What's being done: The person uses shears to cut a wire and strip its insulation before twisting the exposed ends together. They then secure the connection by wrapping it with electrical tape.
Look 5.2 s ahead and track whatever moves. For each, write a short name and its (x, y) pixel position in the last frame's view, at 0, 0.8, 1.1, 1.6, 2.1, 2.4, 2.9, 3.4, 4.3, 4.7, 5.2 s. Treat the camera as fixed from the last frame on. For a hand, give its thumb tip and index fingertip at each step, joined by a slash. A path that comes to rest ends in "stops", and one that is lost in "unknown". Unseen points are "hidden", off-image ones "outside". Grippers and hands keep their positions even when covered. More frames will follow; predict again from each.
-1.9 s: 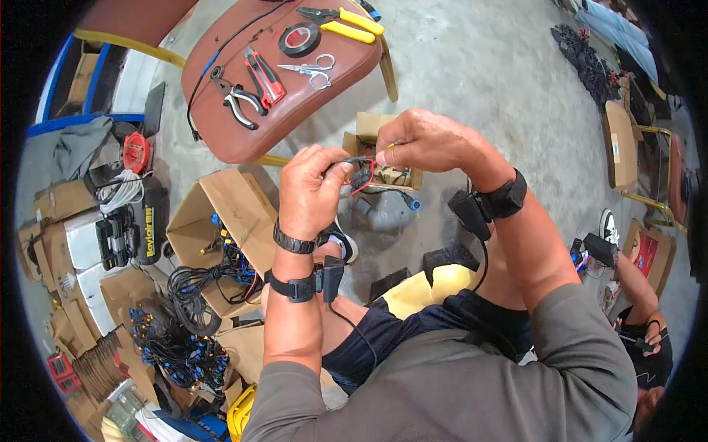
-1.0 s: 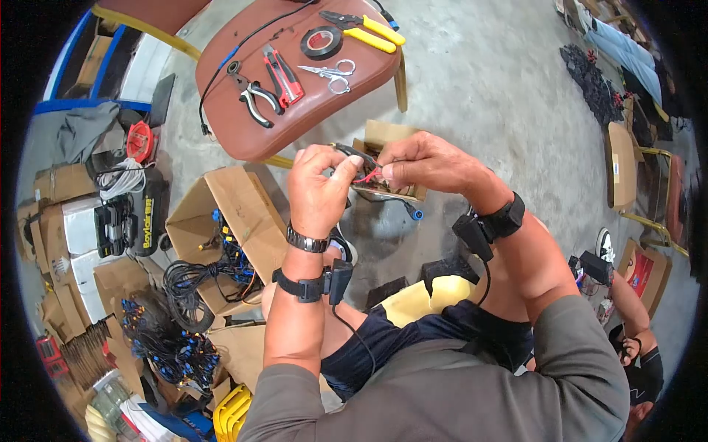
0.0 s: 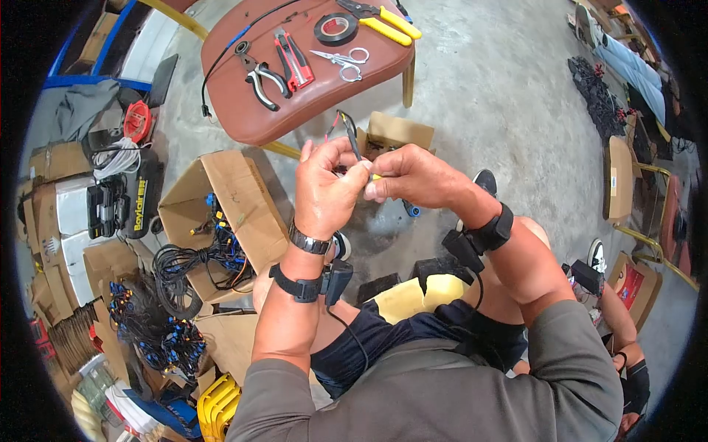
small silver scissors: (343, 61) (343, 61) (343, 61) (343, 61) (340, 62) (343, 63) (370, 140) (410, 170) (401, 175) stops
black wire harness with yellow and blue connectors: (357, 155) (378, 152) (371, 158) (363, 156) (346, 145) (325, 149) (321, 153) (352, 149) (370, 141) stops
left hand: (362, 165)/(354, 147) (383, 178)/(379, 158) (372, 181)/(369, 171) (369, 175)/(371, 170) (358, 164)/(359, 157) (336, 159)/(339, 154) (331, 158)/(330, 155) (366, 165)/(356, 158) (382, 159)/(382, 151) (382, 155)/(377, 148) (382, 157)/(374, 150)
right hand: (374, 192)/(376, 194) (378, 124)/(377, 141) (375, 127)/(371, 143) (357, 127)/(367, 148) (350, 71)/(345, 53) (350, 69)/(344, 53) (361, 172)/(356, 157) (418, 191)/(403, 184) (414, 184)/(403, 191) (411, 185)/(404, 192) (408, 184)/(404, 190)

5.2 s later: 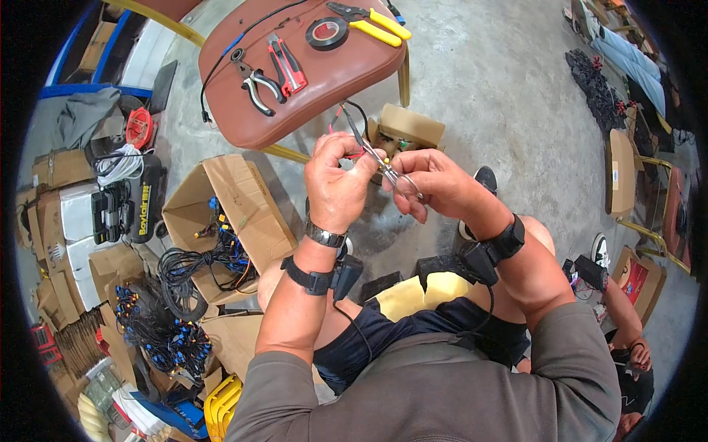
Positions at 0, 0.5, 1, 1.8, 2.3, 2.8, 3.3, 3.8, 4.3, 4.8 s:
small silver scissors: (391, 173) (388, 169) (392, 169) (406, 177) (401, 183) (393, 177) (417, 118) (405, 123) (397, 140) (395, 143)
black wire harness with yellow and blue connectors: (358, 140) (359, 138) (362, 138) (366, 149) (364, 148) (355, 142) (390, 163) (401, 177) (405, 187) (407, 190)
left hand: (374, 157)/(366, 151) (379, 156)/(366, 153) (370, 157)/(367, 151) (372, 168)/(371, 163) (373, 170)/(369, 164) (368, 164)/(367, 153) (394, 181)/(396, 171) (400, 191)/(398, 170) (398, 192)/(396, 177) (392, 192)/(394, 184)
right hand: (398, 183)/(395, 190) (394, 179)/(392, 188) (401, 175)/(390, 186) (425, 167)/(406, 196) (424, 186)/(404, 203) (409, 192)/(398, 196) (412, 140)/(409, 129) (407, 144)/(401, 129) (405, 156)/(399, 136) (406, 163)/(398, 145)

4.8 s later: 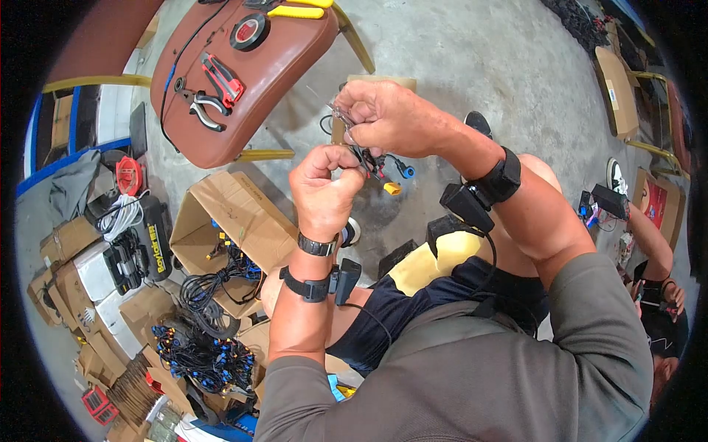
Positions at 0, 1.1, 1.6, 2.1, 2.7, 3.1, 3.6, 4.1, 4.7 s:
small silver scissors: (343, 117) (340, 96) (299, 78) (260, 69) stops
black wire harness with yellow and blue connectors: (368, 164) (347, 149) (303, 146) (289, 163) (310, 135) (340, 134) (345, 136) (345, 129) (336, 123)
left hand: (355, 169)/(354, 161) (333, 157)/(322, 150) (298, 158)/(286, 148) (283, 163)/(267, 151) (312, 142)/(299, 131) (334, 134)/(323, 122) (334, 140)/(339, 122) (335, 133)/(328, 119) (346, 136)/(340, 129)
right hand: (356, 135)/(344, 118) (351, 122)/(342, 105) (312, 80)/(303, 72) (257, 71)/(251, 63) (328, 144)/(325, 135) (354, 132)/(352, 128) (362, 133)/(365, 130) (360, 128)/(355, 124) (361, 125)/(349, 119)

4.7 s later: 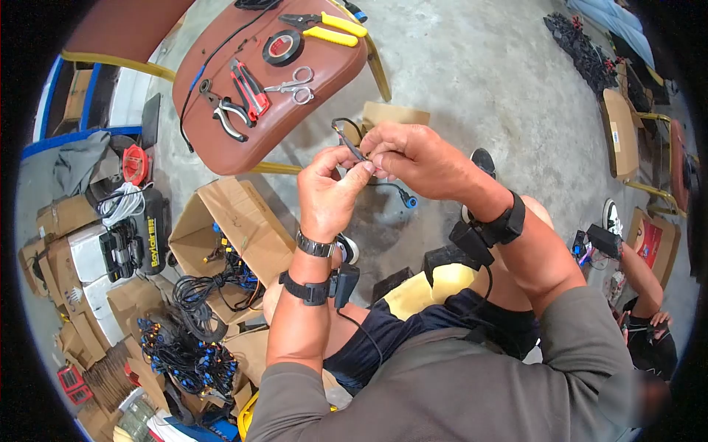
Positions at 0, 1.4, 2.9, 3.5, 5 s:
black wire harness with yellow and blue connectors: (358, 154) (363, 173) (382, 180) (380, 168) (370, 161)
left hand: (365, 166)/(361, 159) (349, 162)/(359, 175) (390, 192)/(391, 210) (371, 179)/(379, 188) (341, 159)/(345, 158)
right hand: (382, 159)/(372, 151) (380, 172)/(360, 155) (403, 177)/(392, 172) (389, 148)/(383, 149) (398, 150)/(385, 151)

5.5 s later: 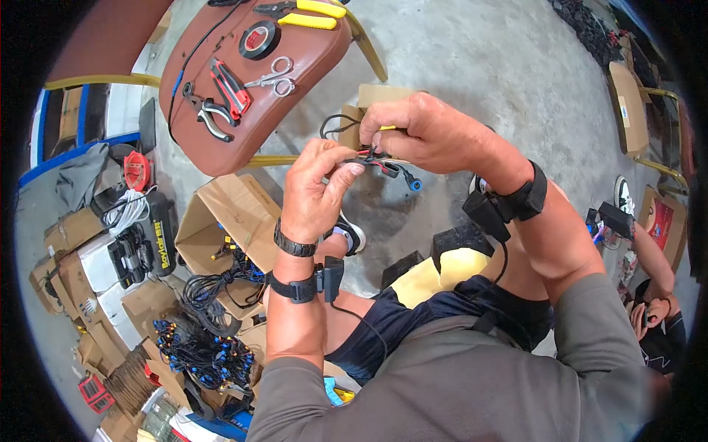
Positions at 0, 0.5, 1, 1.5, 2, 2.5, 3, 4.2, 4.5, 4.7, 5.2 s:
black wire harness with yellow and blue connectors: (370, 162) (363, 158) (359, 159) (358, 160) (361, 167) (369, 168) (343, 162) (357, 193) (349, 196) (346, 197) (344, 190)
left hand: (357, 169)/(354, 156) (346, 160)/(338, 155) (352, 164)/(342, 154) (357, 167)/(346, 150) (360, 173)/(346, 141) (362, 173)/(352, 148) (332, 147)/(334, 172) (349, 183)/(352, 192) (331, 186)/(339, 191) (322, 181)/(335, 197) (328, 175)/(339, 187)
right hand: (387, 138)/(375, 139) (383, 138)/(374, 133) (382, 141)/(371, 139) (379, 159)/(373, 154) (384, 163)/(381, 169) (385, 159)/(387, 171) (359, 165)/(364, 166) (368, 191)/(387, 192) (358, 193)/(370, 194) (355, 193)/(360, 190) (359, 192)/(361, 189)

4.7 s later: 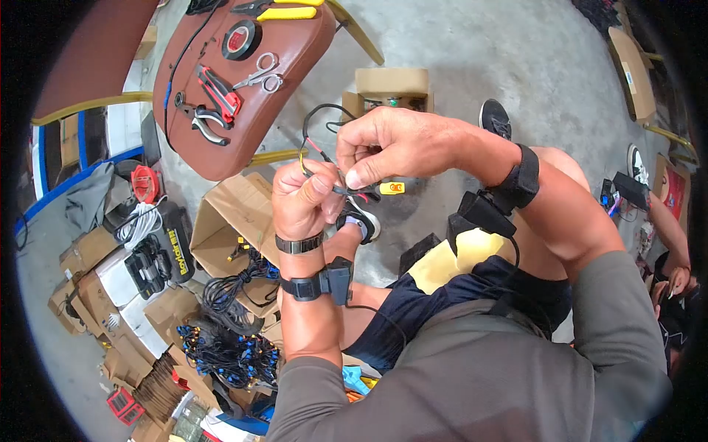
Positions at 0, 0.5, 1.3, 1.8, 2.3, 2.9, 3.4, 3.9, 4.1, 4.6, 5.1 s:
small silver scissors: (260, 75) (260, 75) (260, 75) (258, 79) (273, 69) (361, 151) (391, 139) (389, 140) (390, 140) (388, 143) (380, 145)
black wire harness with yellow and blue connectors: (343, 189) (342, 182) (300, 161) (286, 173) (272, 184) (319, 143) (344, 127) (343, 132) (343, 133) (344, 132) (335, 133)
left hand: (316, 176)/(333, 190) (323, 168)/(336, 179) (317, 173)/(304, 137) (297, 183)/(282, 145) (278, 195)/(264, 155) (315, 150)/(303, 124) (342, 135)/(332, 117) (339, 137)/(330, 120) (341, 138)/(333, 119) stops
right hand: (352, 184)/(358, 181) (357, 183)/(360, 179) (313, 140)/(312, 132) (252, 88)/(235, 80) (267, 78)/(257, 71) (372, 184)/(357, 167) (416, 158)/(404, 131) (413, 156)/(400, 134) (413, 155)/(394, 132) (406, 159)/(394, 148) (397, 156)/(387, 156)

